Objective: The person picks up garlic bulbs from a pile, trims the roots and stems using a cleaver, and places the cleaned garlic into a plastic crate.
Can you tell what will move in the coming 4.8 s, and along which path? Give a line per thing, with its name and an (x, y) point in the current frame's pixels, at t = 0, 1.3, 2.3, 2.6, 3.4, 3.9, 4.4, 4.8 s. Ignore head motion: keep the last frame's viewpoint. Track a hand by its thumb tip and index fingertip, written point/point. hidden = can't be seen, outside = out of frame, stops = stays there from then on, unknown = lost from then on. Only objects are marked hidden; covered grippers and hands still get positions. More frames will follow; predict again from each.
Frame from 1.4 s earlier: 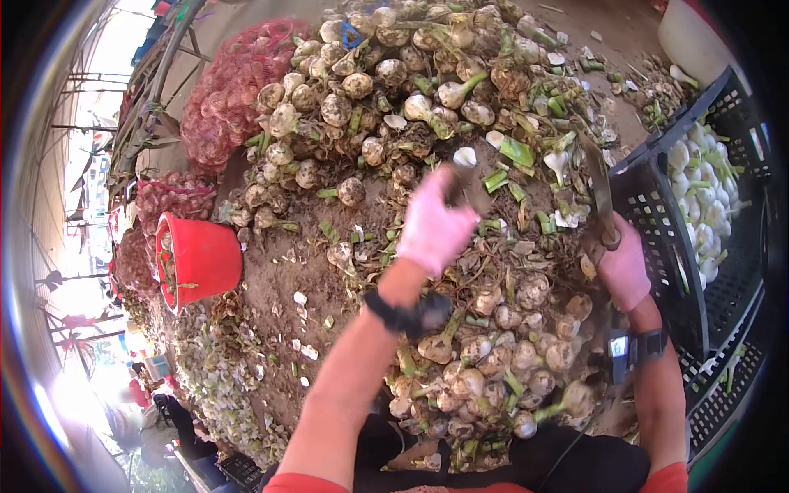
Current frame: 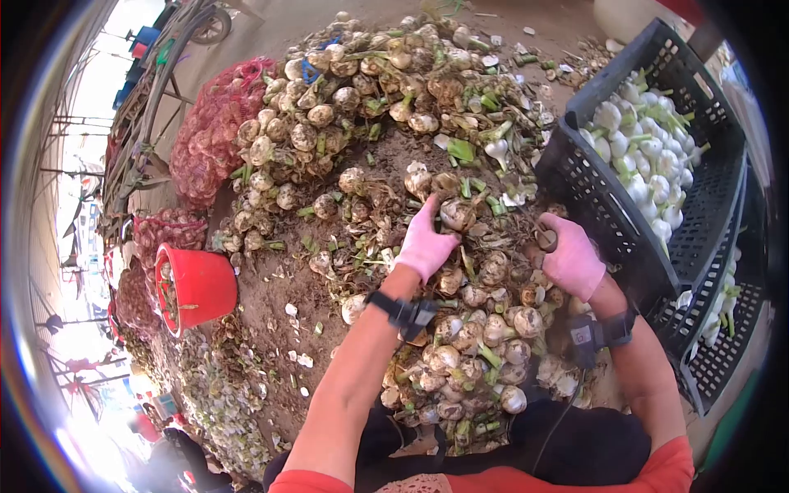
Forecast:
metal cleaver: (533, 222) (508, 193) (545, 161) (523, 182) (517, 214) (462, 237) (450, 284) (465, 301)
garlic bulb: (456, 214) (434, 233) (557, 352) hidden hidden hidden hidden hidden
garlic bulb: (418, 180) (418, 180) (418, 180) (432, 170) (442, 229) (455, 263) (461, 239) (462, 248)
left hand: (457, 232)/(441, 194) (462, 244)/(441, 207) (479, 232)/(463, 202) (460, 196)/(445, 171) (457, 234)/(447, 213) (477, 276)/(466, 232) (440, 251)/(449, 210) (450, 243)/(488, 242)
right hand: (537, 249)/(537, 230) (531, 243)/(533, 225) (546, 214)/(555, 197) (536, 227)/(544, 219) (539, 244)/(536, 224) (517, 262)/(509, 238) (516, 288)/(509, 263) (510, 277)/(506, 252)

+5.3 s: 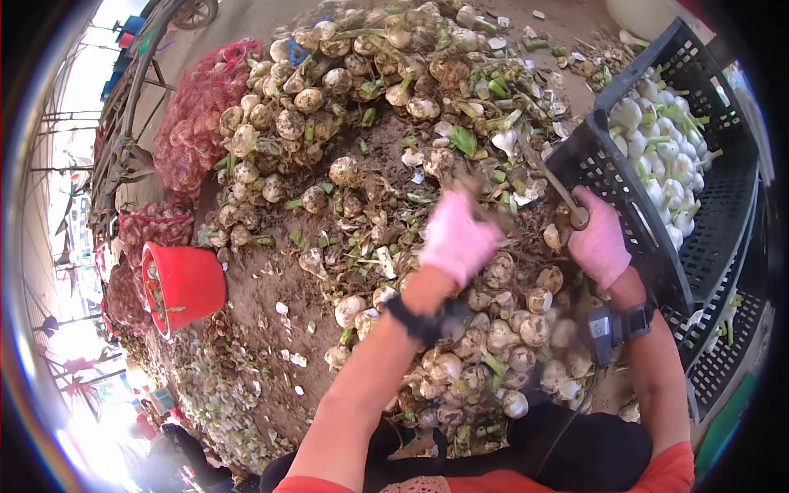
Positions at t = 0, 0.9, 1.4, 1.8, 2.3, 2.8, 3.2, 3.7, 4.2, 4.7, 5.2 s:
metal cleaver: (555, 182) (449, 283) (520, 198) (512, 209) (509, 201) (543, 146) (514, 195) (460, 257) (523, 222) (448, 260) (436, 299)
garlic bulb: (440, 163) (465, 241) (534, 342) (445, 235) (461, 267) hidden hidden hidden hidden hidden hidden
garlic bulb: hidden hidden hidden hidden hidden hidden (386, 210) (404, 217) (434, 230) (469, 232) (465, 249)
left hand: (516, 259)/(500, 223) (438, 241)/(476, 228) (535, 318)/(525, 265) (438, 225)/(446, 205) (467, 259)/(478, 236) (420, 213)/(406, 190) (408, 242)/(389, 215) (465, 272)/(453, 239) (436, 245)/(427, 222) (474, 290)/(466, 249) (469, 301)/(441, 230)
right hand: (572, 226)/(568, 200) (520, 293)/(517, 263) (547, 244)/(543, 223) (545, 257)/(547, 242) (543, 251)/(543, 233) (554, 215)/(562, 207) (527, 243)/(535, 232) (525, 279)/(512, 249) (529, 253)/(531, 234) (518, 277)/(512, 251) (516, 300)/(510, 270)

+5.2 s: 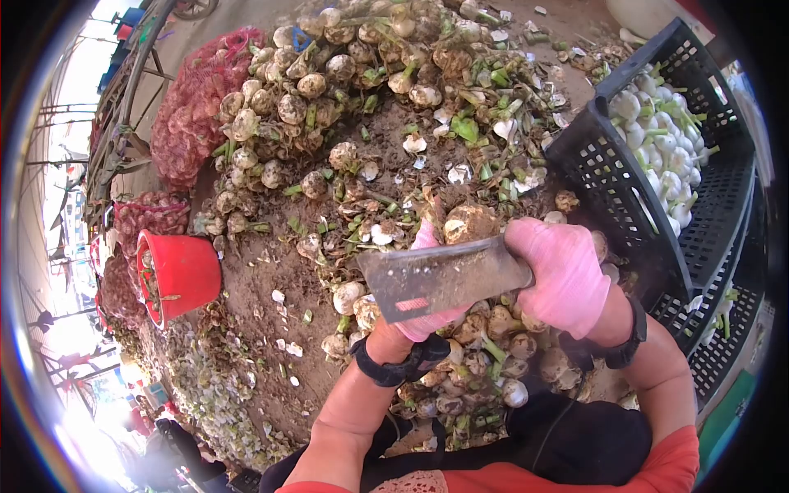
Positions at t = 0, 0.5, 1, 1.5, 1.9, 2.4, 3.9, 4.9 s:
metal cleaver: (441, 277) (457, 300) (524, 159) (511, 185) (429, 239) (509, 182) (525, 181) (513, 189)
garlic bulb: (471, 227) (469, 244) hidden hidden hidden hidden hidden hidden
garlic bulb: (344, 155) (344, 155) (344, 155) (363, 168) (437, 200) (496, 310) hidden hidden
garlic bulb: hidden hidden hidden hidden hidden (410, 162) (415, 160) (478, 269)
left hand: (476, 279)/(447, 209) (445, 224)/(481, 223) (438, 212)/(418, 171) (368, 188)/(347, 156) (446, 226)/(441, 190) (509, 295)/(500, 250) (426, 179)/(400, 156) (523, 280)/(499, 251)
right hand: (521, 280)/(516, 248) (510, 272)/(506, 251) (546, 203)/(550, 192) (528, 215)/(532, 206) (496, 255)/(492, 224) (532, 220)/(530, 202) (532, 216)/(534, 205) (545, 226)/(544, 209)

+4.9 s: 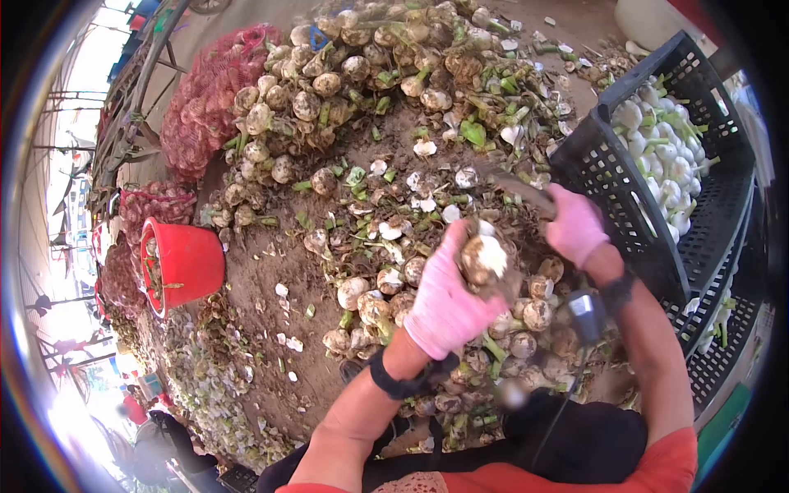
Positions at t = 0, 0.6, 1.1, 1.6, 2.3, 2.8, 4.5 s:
metal cleaver: (518, 191) (470, 244) (528, 190) (490, 184) (444, 288) (508, 186) (447, 231)
garlic bulb: (485, 259) (493, 274) (499, 285) hidden hidden hidden hidden
garlic bulb: (317, 240) (317, 240) (317, 240) (327, 233) (447, 239) (433, 227) hidden
garlic bulb: (323, 180) (323, 180) (323, 180) (323, 180) (323, 180) (323, 180) (426, 200)
left hand: (527, 273)/(504, 246) (428, 222)/(431, 208) (512, 307)/(522, 263) (341, 239)/(316, 224) (406, 209)/(461, 222) (474, 254)/(434, 201) (425, 224)/(415, 181)
right hand: (548, 227)/(547, 211) (520, 267)/(513, 239) (526, 220)/(530, 204) (505, 231)/(514, 221) (497, 273)/(493, 254) (535, 226)/(534, 215) (496, 251)/(490, 229)

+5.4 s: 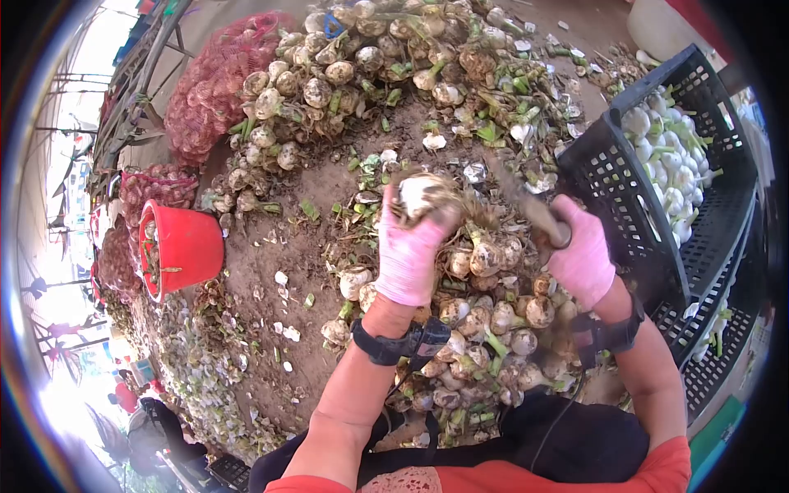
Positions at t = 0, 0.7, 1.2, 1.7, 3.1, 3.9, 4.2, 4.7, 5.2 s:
metal cleaver: (520, 197) (562, 193) (458, 204) (441, 198) (426, 246) (451, 247) (470, 254) (350, 214) (302, 248)
garlic bulb: (423, 197) (451, 223) hidden hidden hidden hidden hidden hidden hidden
red plastic bucket: (180, 249) (180, 249) (180, 249) (180, 249) (180, 249) (173, 251) (170, 264) stops
left hand: (449, 209)/(423, 174) (470, 226)/(474, 213) (304, 266)/(306, 255) (283, 267)/(273, 245) (271, 290)/(259, 267) (161, 293)/(167, 289) (199, 315)/(200, 314) (242, 168)/(236, 155) (257, 261)/(260, 237)
right hand: (546, 242)/(544, 223) (567, 224)/(567, 208) (472, 233)/(478, 217) (441, 218)/(458, 203) (443, 291)/(459, 267) (463, 291)/(477, 263) (476, 294)/(492, 266) (334, 255)/(345, 249) (287, 281)/(294, 272)

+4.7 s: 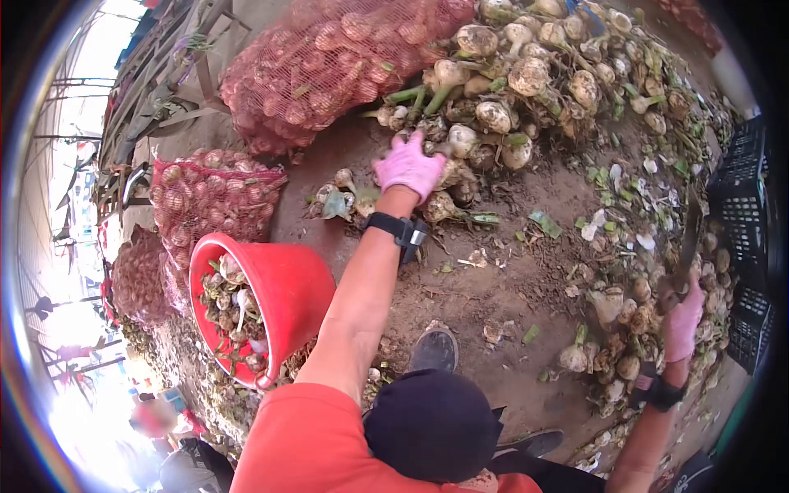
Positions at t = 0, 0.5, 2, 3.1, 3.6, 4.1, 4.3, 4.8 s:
metal cleaver: (689, 244) (590, 276) (533, 328) (502, 345) (534, 328) (563, 311) (528, 304) (511, 334)
garlic bulb: (439, 207) (439, 207) (507, 281) (513, 315) (665, 379) hidden hidden hidden
garlic bulb: hidden hidden hidden hidden (491, 281) (510, 254) (513, 268) (519, 306)
left hand: (446, 158)/(413, 135) (477, 297)/(475, 261) (524, 314)/(513, 261) (514, 291)/(532, 321) (594, 370)/(622, 312) (520, 285)/(526, 243) (526, 318)/(542, 289) (529, 303)/(539, 321)
right hand: (668, 282)/(668, 275) (564, 319)/(568, 306) (531, 336)/(540, 324) (520, 349)/(530, 337) (538, 320)/(544, 309) (550, 329)/(557, 318) (541, 339)/(551, 324) (530, 344)/(542, 329)

